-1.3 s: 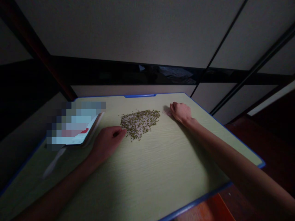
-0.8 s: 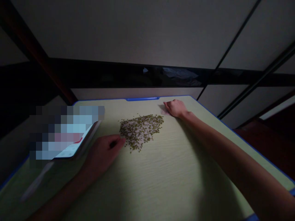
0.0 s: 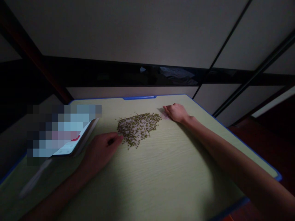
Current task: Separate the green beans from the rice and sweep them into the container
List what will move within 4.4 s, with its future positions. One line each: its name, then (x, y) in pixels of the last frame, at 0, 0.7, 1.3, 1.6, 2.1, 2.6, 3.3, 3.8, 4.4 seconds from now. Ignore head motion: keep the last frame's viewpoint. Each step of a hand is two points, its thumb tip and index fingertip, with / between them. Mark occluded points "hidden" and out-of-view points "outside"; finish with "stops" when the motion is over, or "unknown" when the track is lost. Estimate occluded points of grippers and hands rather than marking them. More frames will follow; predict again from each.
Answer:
clear pink plastic protractor: (165, 114) (164, 116) (163, 119) (162, 121) (162, 123) (162, 126) stops
right hand: (164, 107)/(168, 113) (162, 110)/(167, 115) (161, 112)/(166, 117) (159, 113)/(164, 118) (159, 116)/(164, 121) (160, 119)/(164, 124) (161, 118)/(166, 124) (160, 118)/(164, 123) (156, 117)/(161, 122)

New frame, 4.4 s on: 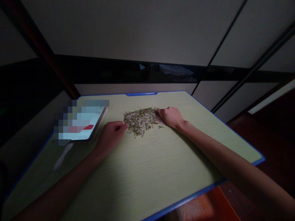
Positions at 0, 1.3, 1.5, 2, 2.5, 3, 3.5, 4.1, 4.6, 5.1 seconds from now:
clear pink plastic protractor: (161, 120) (158, 122) (158, 122) (158, 124) (157, 126) (155, 130) (151, 138) (153, 132) (183, 138) (182, 139)
small bunch of green beans: (160, 127) (159, 127) (158, 128) (158, 130) (157, 132) (157, 136) (153, 145) (159, 156) stops
right hand: (158, 111)/(162, 116) (153, 113)/(159, 118) (153, 114)/(158, 118) (152, 115)/(158, 120) (151, 117)/(156, 122) (149, 121)/(156, 126) (145, 128)/(151, 134) (149, 120)/(157, 131) (181, 133)/(185, 132) (187, 143)/(186, 134)

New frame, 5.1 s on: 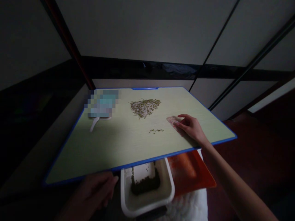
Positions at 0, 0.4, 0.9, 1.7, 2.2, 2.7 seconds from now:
clear pink plastic protractor: (173, 121) (166, 123) (141, 138) (138, 153) (130, 132) (125, 156)
small bunch of green beans: (156, 131) (156, 131) (145, 147) (142, 172) hidden hidden
white plastic container: (147, 187) (147, 184) (147, 187) (146, 191) (141, 191) (141, 192)
right hand: (176, 123)/(177, 118) (169, 124)/(169, 119) (147, 139)/(140, 131) (143, 154)/(135, 147) (135, 134)/(129, 128) (130, 154)/(121, 148)

